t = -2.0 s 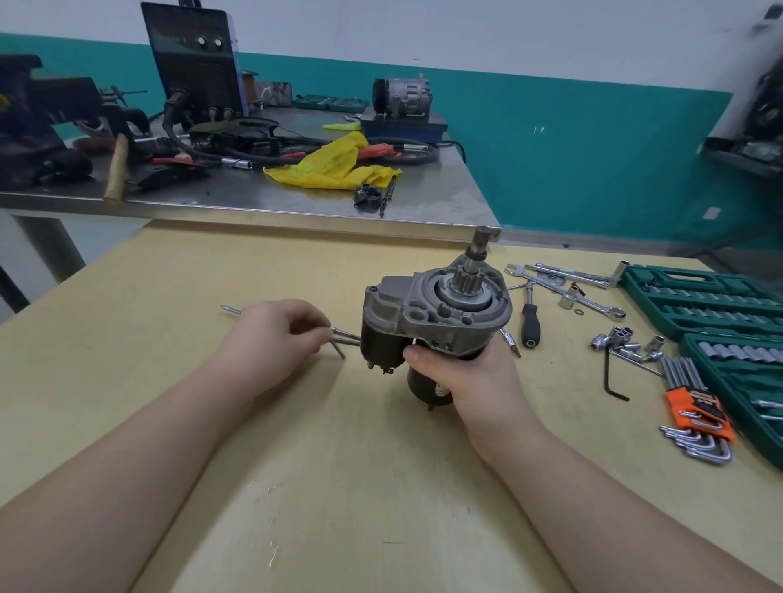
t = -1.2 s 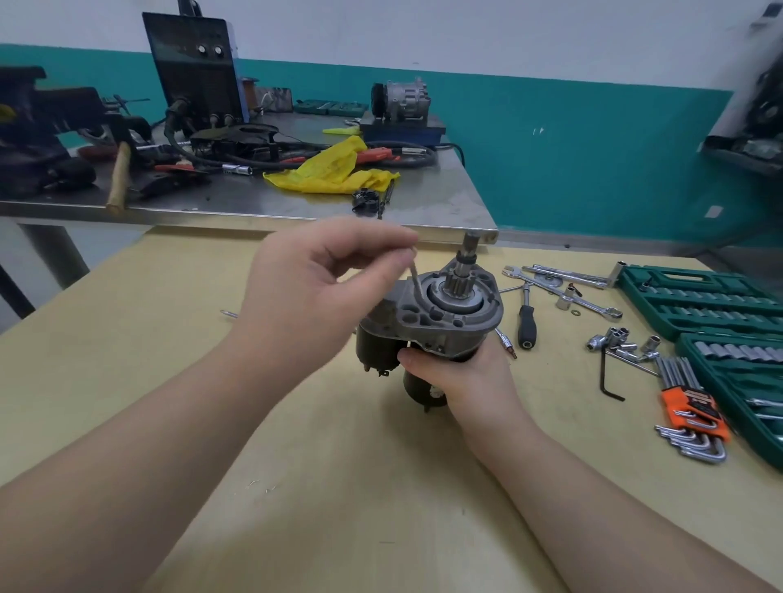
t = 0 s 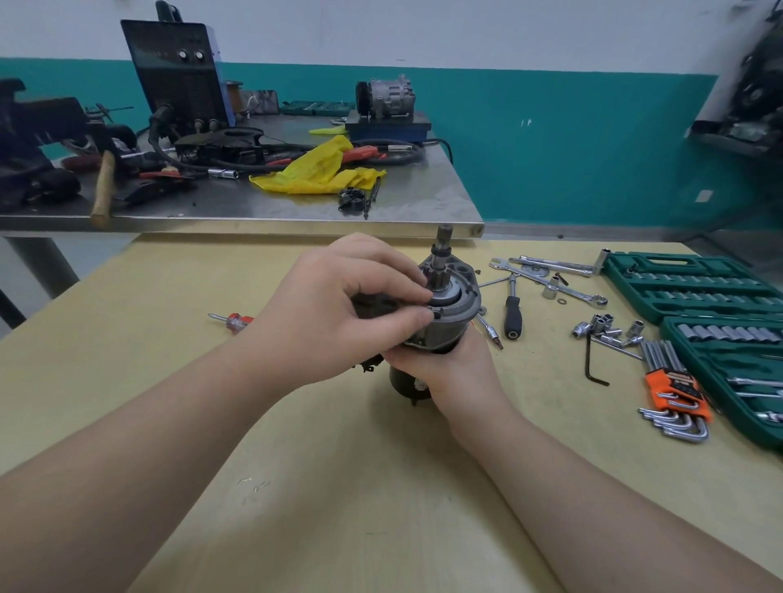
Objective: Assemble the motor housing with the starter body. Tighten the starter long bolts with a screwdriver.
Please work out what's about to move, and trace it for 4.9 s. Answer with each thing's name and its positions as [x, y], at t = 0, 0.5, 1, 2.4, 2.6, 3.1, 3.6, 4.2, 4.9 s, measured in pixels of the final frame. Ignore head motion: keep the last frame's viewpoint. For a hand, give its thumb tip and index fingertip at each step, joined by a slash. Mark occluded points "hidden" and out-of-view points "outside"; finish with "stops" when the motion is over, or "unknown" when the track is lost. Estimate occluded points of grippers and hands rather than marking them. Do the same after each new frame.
starter motor: [423, 320] [418, 322] [416, 322] [465, 303] [455, 307] [449, 302] [447, 297] [438, 296] [336, 286]
single long bolt: [418, 305] [414, 310] hidden [473, 291] [460, 296] [444, 288] [448, 283] [442, 284] [339, 275]
pair of long bolts: hidden hidden hidden [344, 354] [336, 361] [356, 381] [370, 393] [384, 400] [384, 400]
left hand: [417, 309]/[425, 297] [390, 323]/[413, 300] [401, 339]/[416, 293] [312, 346]/[339, 355] [313, 349]/[332, 356] [347, 365]/[349, 367] [351, 386]/[361, 378] [378, 368]/[372, 356] [328, 315]/[318, 281]
right hand: [385, 346]/[398, 302] [385, 342]/[399, 299] [385, 347]/[403, 292] [436, 334]/[444, 304] [428, 340]/[435, 312] [418, 326]/[440, 291] [419, 324]/[434, 294] [412, 323]/[425, 289] [314, 320]/[325, 280]

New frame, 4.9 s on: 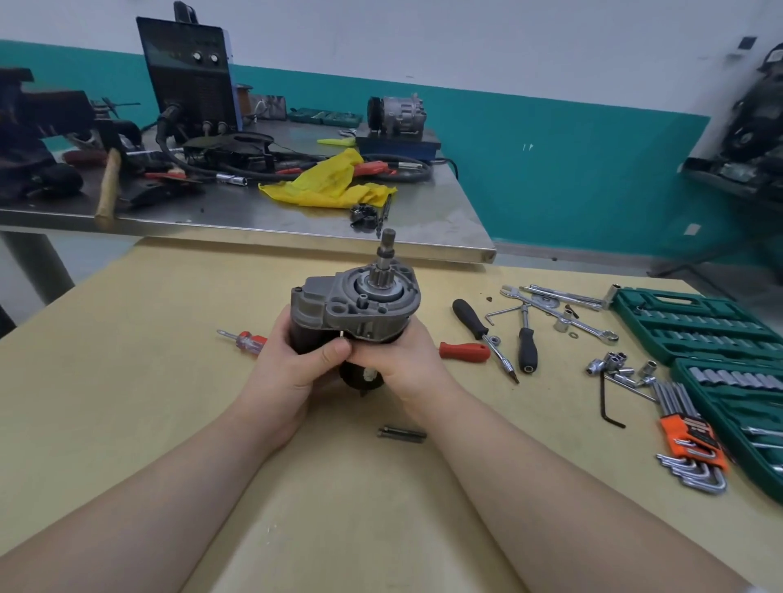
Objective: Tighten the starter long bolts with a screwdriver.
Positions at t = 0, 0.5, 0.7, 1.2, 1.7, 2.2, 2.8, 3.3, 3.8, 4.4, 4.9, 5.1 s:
starter motor: [358, 313] [357, 313] [355, 317] [353, 322] [357, 323] [356, 322] [357, 322] [357, 322] [357, 323] [364, 331] stops
single long bolt: [362, 302] [365, 301] [361, 305] [359, 312] [364, 312] [363, 311] [364, 311] [363, 311] [365, 312] [372, 322] stops
black-handled socket driver: [526, 341] [523, 324] [522, 317] [518, 300] [465, 299] [499, 320] hidden hidden hidden hidden hidden hidden
black-handled screwdriver with bit: [483, 336] [483, 336] [483, 336] [483, 336] [483, 336] [483, 336] [483, 336] [486, 335] [487, 236] [398, 169] [397, 201] [395, 199]
left hand: [351, 344]/[337, 305] [352, 344]/[336, 304] [353, 347]/[336, 305] [358, 363]/[337, 313] stops
right hand: [335, 348]/[346, 305] [492, 314]/[487, 299] [517, 332]/[521, 314] [514, 311]/[522, 282] [462, 325]/[455, 302] [503, 249]/[472, 262] [514, 331]/[506, 319] [499, 341]/[507, 347] [477, 265]/[466, 269] [384, 224]/[377, 200] [384, 246]/[374, 229] [384, 249]/[372, 232]

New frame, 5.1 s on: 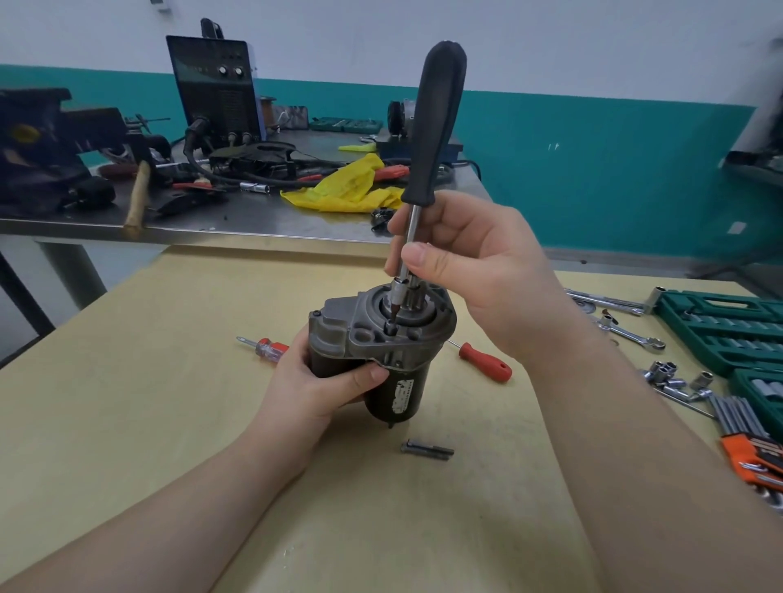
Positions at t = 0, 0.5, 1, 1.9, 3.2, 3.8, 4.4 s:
black-handled screwdriver with bit: [420, 187] [413, 190] [424, 193] [412, 194] [402, 190] [409, 192] [410, 191]
right hand: [406, 250]/[393, 231] [397, 253]/[389, 230] [390, 256]/[395, 231] [391, 237]/[402, 151] [401, 239]/[384, 175] [389, 250]/[386, 201] [382, 252]/[393, 200]

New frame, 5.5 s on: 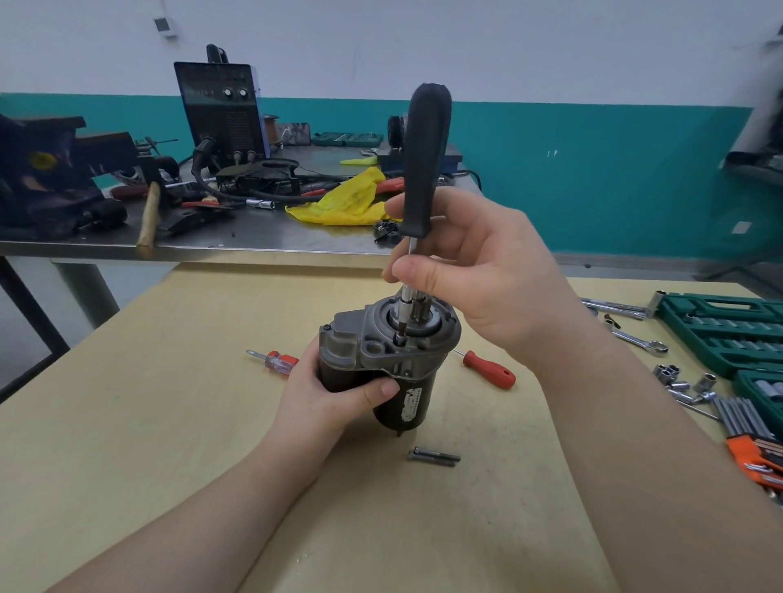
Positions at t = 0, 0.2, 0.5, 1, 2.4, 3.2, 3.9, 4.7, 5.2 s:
black-handled screwdriver with bit: [417, 216] [418, 216] [419, 216] [428, 219] [427, 219] [436, 221] stops
right hand: [398, 263]/[391, 210] [408, 220]/[387, 203] [397, 229]/[397, 210] [424, 182]/[464, 91] [427, 161]/[454, 79] [433, 156]/[463, 73] [437, 160]/[470, 83] [446, 156]/[473, 83] [477, 153]/[467, 93]

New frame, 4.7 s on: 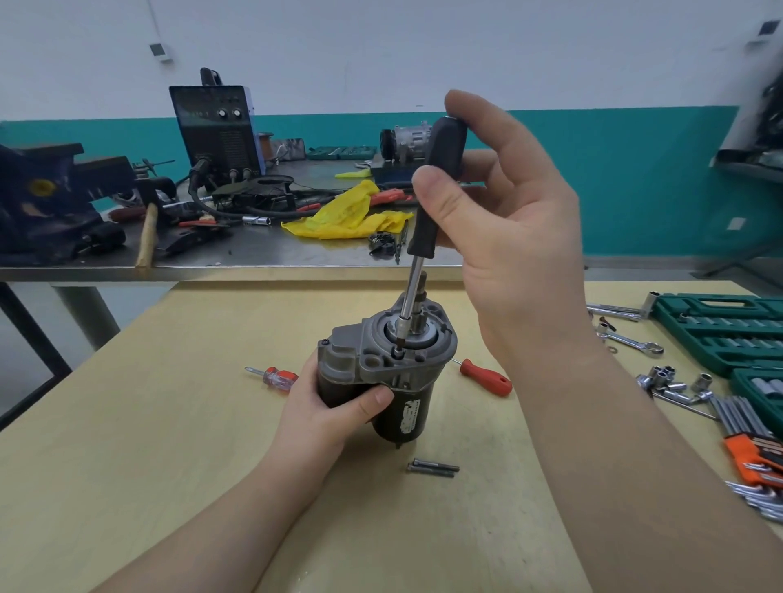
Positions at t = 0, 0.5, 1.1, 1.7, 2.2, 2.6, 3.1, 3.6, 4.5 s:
right hand: [426, 175]/[448, 107] [456, 171]/[443, 116] [427, 179]/[442, 114] [458, 170]/[439, 121] [427, 183]/[435, 127] [440, 179]/[435, 118] [421, 176]/[444, 121] [437, 172]/[429, 117] [423, 177]/[436, 121]

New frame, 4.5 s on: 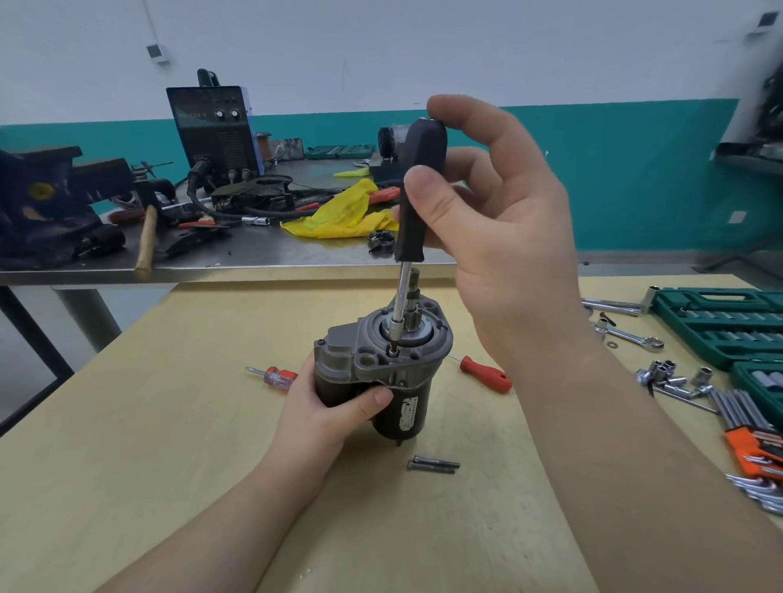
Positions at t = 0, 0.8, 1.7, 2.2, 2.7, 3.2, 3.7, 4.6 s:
right hand: [418, 174]/[430, 118] [406, 182]/[429, 108] [405, 183]/[429, 118] [435, 179]/[422, 119] [425, 189]/[427, 125] [408, 184]/[436, 116] [422, 177]/[434, 116] [434, 181]/[429, 112]

